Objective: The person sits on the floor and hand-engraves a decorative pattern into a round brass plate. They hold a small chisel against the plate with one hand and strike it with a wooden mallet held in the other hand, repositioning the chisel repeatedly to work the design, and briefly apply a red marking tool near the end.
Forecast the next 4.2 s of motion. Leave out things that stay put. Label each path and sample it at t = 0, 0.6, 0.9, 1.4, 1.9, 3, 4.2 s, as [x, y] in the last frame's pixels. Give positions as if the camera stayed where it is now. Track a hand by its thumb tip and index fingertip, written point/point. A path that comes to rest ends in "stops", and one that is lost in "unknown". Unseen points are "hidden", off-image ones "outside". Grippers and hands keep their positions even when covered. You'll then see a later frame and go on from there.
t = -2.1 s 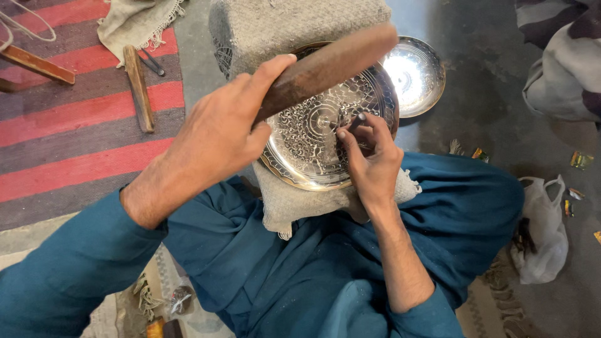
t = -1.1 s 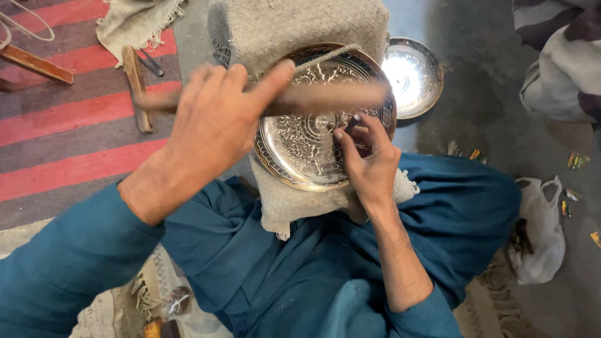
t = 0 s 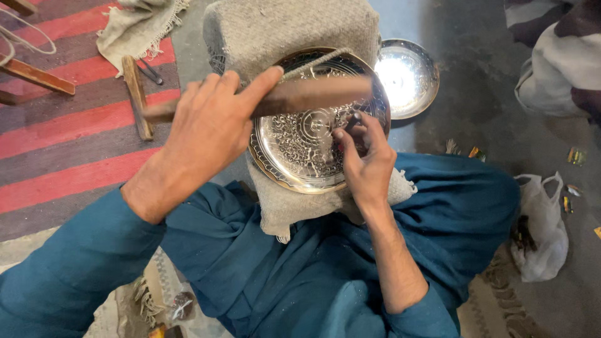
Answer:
wooden mallet stick: [258, 100] [241, 94] [232, 101] [185, 180] [171, 214] [207, 231] [245, 189]
small metal chisel: [350, 124] [347, 128] [351, 125] hidden hidden [321, 138] [317, 147]
left hand: [242, 112]/[279, 65] [254, 93]/[295, 53] [244, 100]/[279, 67] [196, 200]/[178, 170] [186, 227]/[173, 213] [228, 248]/[207, 227] [257, 214]/[227, 176]
right hand: [341, 133]/[355, 112] [338, 133]/[348, 119] [342, 130]/[353, 118] [326, 162]/[340, 134] [329, 159]/[329, 132] [326, 149]/[322, 136] [322, 161]/[309, 142]

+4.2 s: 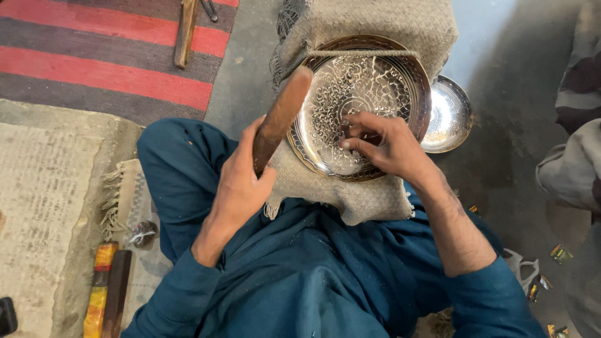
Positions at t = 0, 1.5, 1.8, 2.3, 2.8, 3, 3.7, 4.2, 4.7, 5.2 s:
wooden mallet stick: [269, 136] [270, 142] [265, 135] [268, 140] [271, 129] [264, 141] [230, 155] [282, 94] [294, 60] [314, 70]
small metal chisel: [349, 131] [349, 125] [349, 124] [348, 124] [348, 126] [346, 124] [376, 128] [375, 128] [376, 128] [381, 126]
left hand: [269, 165]/[260, 116] [257, 150]/[275, 112] [263, 152]/[261, 104] [254, 149]/[274, 112] [269, 158]/[261, 106] [254, 152]/[270, 112] [243, 172]/[233, 145] [263, 118]/[277, 80] [299, 66]/[347, 51] [293, 83]/[337, 49]
right hand: [347, 145]/[344, 123] [347, 146]/[343, 128] [348, 146]/[341, 124] [348, 146]/[346, 130] [346, 144]/[346, 124] [346, 145]/[344, 128] [366, 136]/[376, 118] [364, 132]/[379, 120] [365, 133]/[377, 122] [369, 132]/[387, 120]

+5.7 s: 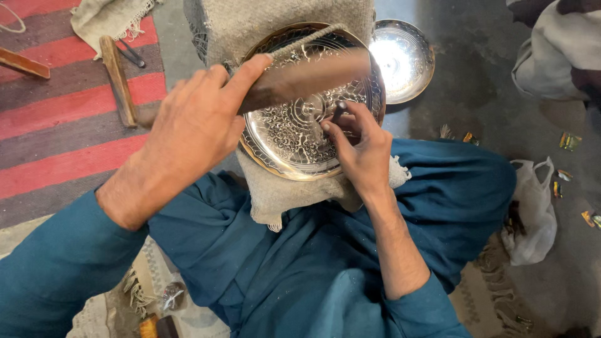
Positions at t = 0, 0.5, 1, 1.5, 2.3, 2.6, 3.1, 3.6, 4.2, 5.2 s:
wooden mallet stick: [255, 91] [230, 96] [257, 89] [229, 100] [246, 104] [249, 110] [257, 85] [216, 107] [251, 87] [218, 104]
small metal chisel: [337, 113] [337, 115] [337, 113] [336, 117] [342, 122] [332, 123] stops
left hand: [235, 116]/[262, 57] [226, 97]/[265, 65] [236, 116]/[258, 60] [228, 101]/[266, 65] [225, 136]/[234, 85] [231, 142]/[246, 87] [229, 123]/[245, 64] [221, 108]/[258, 73] [225, 118]/[245, 61] [222, 100]/[253, 72]

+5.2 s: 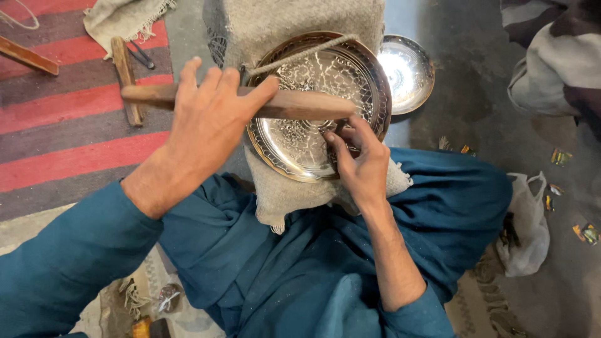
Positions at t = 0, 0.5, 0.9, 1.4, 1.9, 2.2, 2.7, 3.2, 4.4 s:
wooden mallet stick: [239, 100] [265, 92] [244, 99] [279, 80] [245, 165] [244, 277] [256, 280] [263, 272] [278, 153]
small metal chisel: [340, 127] [339, 126] [344, 125] [344, 124] [371, 128] [364, 104] [381, 104] [400, 103] [356, 124]
left hand: [243, 98]/[275, 72] [244, 116]/[272, 67] [239, 102]/[273, 69] [259, 105]/[284, 41] [226, 192]/[233, 160] [241, 299]/[247, 272] [262, 297]/[265, 286] [264, 296]/[270, 277] [270, 180]/[269, 144]
right hand: [331, 135]/[342, 117] [332, 135]/[342, 113] [336, 133]/[347, 113] [335, 129]/[346, 111] [363, 126]/[371, 119] [364, 110]/[366, 97] [371, 76]/[380, 80] [400, 109]/[396, 99] [347, 132]/[356, 116]

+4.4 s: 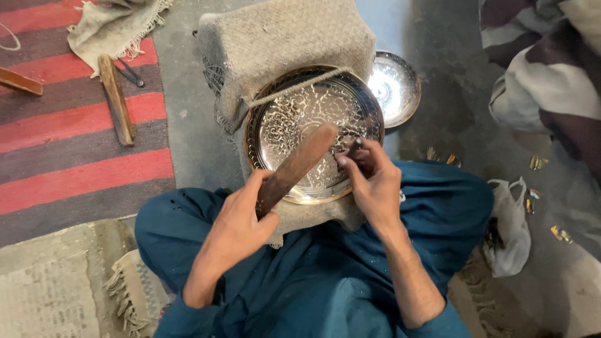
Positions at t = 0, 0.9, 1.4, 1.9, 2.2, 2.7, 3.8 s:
wooden mallet stick: [280, 184] [279, 130] [280, 133] [277, 130] [289, 131] [280, 127] [288, 133]
left hand: [273, 211]/[271, 176] [273, 146]/[305, 102] [262, 145]/[294, 108] [273, 141]/[306, 101] [273, 137]/[307, 105] [275, 138]/[306, 100] [268, 155]/[289, 114]

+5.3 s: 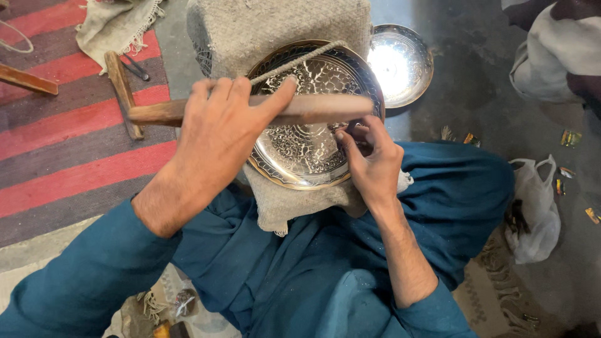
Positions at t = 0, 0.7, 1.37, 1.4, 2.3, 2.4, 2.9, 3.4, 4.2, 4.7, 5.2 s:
wooden mallet stick: [254, 111] [285, 99] [284, 87] [258, 107] [267, 124] [263, 121] [237, 119] [274, 106] [278, 99] [249, 112] [241, 115]
left hand: [250, 114]/[291, 77] [246, 112]/[286, 76] [253, 115]/[280, 72] [252, 115]/[279, 76] [251, 151]/[267, 97] [250, 145]/[266, 90] [237, 124]/[264, 84] [255, 135]/[276, 73] [248, 124]/[274, 73] [251, 114]/[278, 72] [239, 110]/[273, 73]

